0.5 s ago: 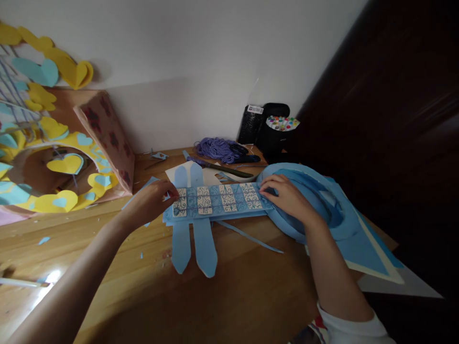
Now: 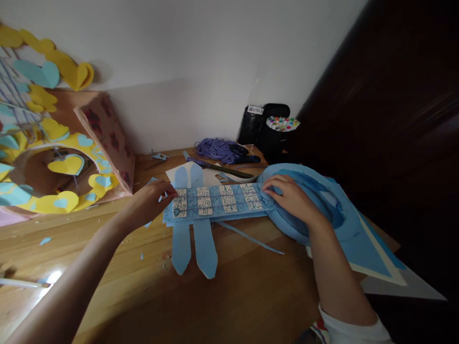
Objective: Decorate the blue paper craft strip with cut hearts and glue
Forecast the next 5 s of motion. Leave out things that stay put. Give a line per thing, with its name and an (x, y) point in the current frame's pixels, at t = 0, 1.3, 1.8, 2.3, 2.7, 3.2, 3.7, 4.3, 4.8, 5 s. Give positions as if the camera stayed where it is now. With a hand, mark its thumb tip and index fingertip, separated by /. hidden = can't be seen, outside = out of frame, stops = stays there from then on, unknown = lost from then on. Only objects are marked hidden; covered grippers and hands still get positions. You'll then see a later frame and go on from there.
white hot glue gun: (11, 282) (11, 282) outside (275, 239) (313, 237) (301, 212) (299, 209) (292, 204) stops
left hand: (175, 194)/(176, 197) outside outside (277, 316)/(277, 300) (263, 204)/(262, 208) (251, 189)/(249, 190) stops

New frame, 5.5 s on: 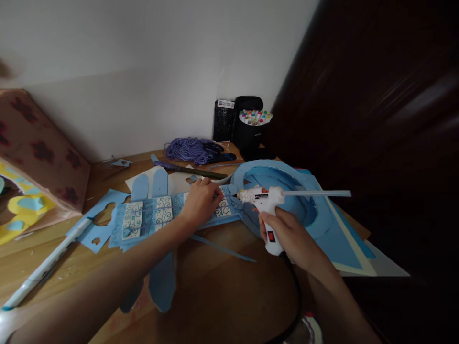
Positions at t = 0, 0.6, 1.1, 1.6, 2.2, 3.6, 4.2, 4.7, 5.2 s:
white hot glue gun: (267, 203) (267, 203) (268, 203) (267, 203) (284, 208) (269, 205) (281, 207) (281, 209) (100, 258)
left hand: (220, 195)/(220, 197) (221, 195)/(220, 197) (221, 195)/(220, 196) (221, 195)/(220, 196) (218, 197)/(217, 194) (217, 195)/(218, 197) (218, 193)/(217, 195) (233, 264)/(230, 264) outside
right hand: (260, 211)/(265, 230) (260, 210)/(268, 232) (261, 209)/(261, 226) (261, 211)/(262, 228) (271, 219)/(262, 224) (261, 215)/(261, 230) (268, 219)/(269, 235) (257, 229)/(250, 232) outside

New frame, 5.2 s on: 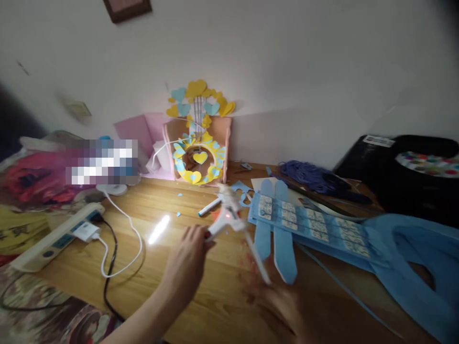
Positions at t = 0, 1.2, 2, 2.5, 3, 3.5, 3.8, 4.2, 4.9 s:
white hot glue gun: (228, 214) (159, 203) stops
small blue paper heart: (179, 213) (178, 215) (199, 217) (409, 220) (391, 229) (377, 227) (374, 227) (377, 223) (381, 231)
left hand: (207, 239)/(211, 238) (164, 273)/(169, 259) (193, 256)/(199, 250) (347, 274)/(350, 280) (365, 252)/(353, 225) (333, 240)/(344, 221) (330, 236)/(338, 216) (331, 237)/(338, 217) (332, 237)/(341, 222)
right hand: (252, 302)/(243, 304) (176, 215)/(179, 213) (200, 213)/(202, 213) (410, 217)/(410, 222) (390, 231)/(391, 233) (384, 231)/(383, 234) (380, 230)/(381, 232) (381, 225)/(379, 227) (384, 233)/(382, 236)

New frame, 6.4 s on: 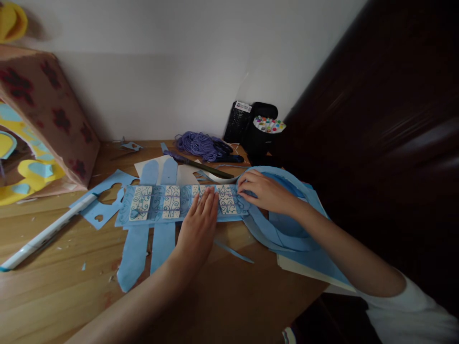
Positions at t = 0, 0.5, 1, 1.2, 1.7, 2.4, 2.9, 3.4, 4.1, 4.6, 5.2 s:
left hand: (209, 216)/(217, 196) (210, 215)/(217, 195) (210, 215)/(217, 195) (211, 216)/(217, 194) (133, 215)/(139, 199) (141, 193)/(141, 195) (137, 196)/(139, 198) (134, 199)/(136, 201) stops
right hand: (241, 193)/(240, 197) (242, 193)/(241, 196) (243, 196)/(241, 200) (243, 194)/(241, 198) (253, 240)/(245, 228) (224, 245)/(216, 240) (223, 242)/(216, 243) stops

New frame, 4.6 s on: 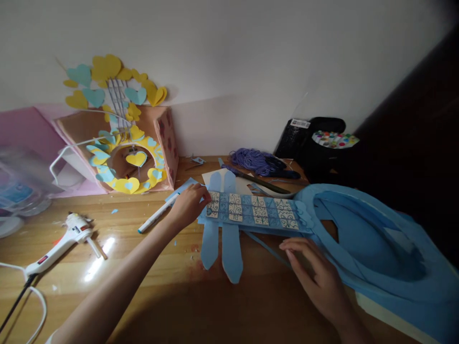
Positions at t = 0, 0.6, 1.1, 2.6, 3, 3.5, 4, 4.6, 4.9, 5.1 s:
left hand: (208, 198)/(209, 201) (208, 199)/(208, 200) (209, 199)/(208, 201) (294, 203)/(292, 209) (295, 202)/(294, 209) (297, 203)/(293, 209) (297, 202)/(293, 209) (255, 212)/(248, 226) (164, 249)/(168, 261) (157, 264)/(163, 268)
right hand: (289, 253)/(282, 251) (289, 251)/(282, 250) (290, 251)/(282, 250) (323, 218)/(312, 207) (324, 218)/(314, 208) (322, 219)/(312, 207) (321, 218)/(310, 207) (338, 220)/(329, 214) (309, 239)/(302, 236) (284, 250)/(274, 243)

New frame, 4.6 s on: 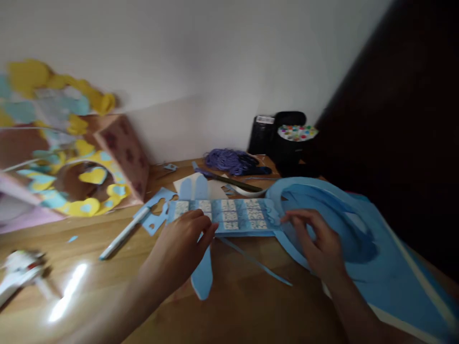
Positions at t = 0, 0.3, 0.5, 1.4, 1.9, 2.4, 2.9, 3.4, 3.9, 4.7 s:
left hand: (213, 226)/(209, 241) (112, 288)/(121, 299) (106, 307)/(117, 308) (177, 212)/(176, 214) (176, 211)/(176, 214) (178, 215)/(179, 216) (180, 215)/(180, 217) (178, 214)/(179, 216) (177, 214)/(178, 217) (174, 214)/(176, 216)
right hand: (293, 221)/(285, 215) (266, 246)/(260, 244) (241, 263)/(231, 257) (262, 209)/(259, 208) (260, 211)/(255, 209) (256, 215)/(248, 208) (254, 218)/(245, 213) (253, 218)/(245, 214) (254, 219)/(245, 214) (252, 218)/(246, 207)

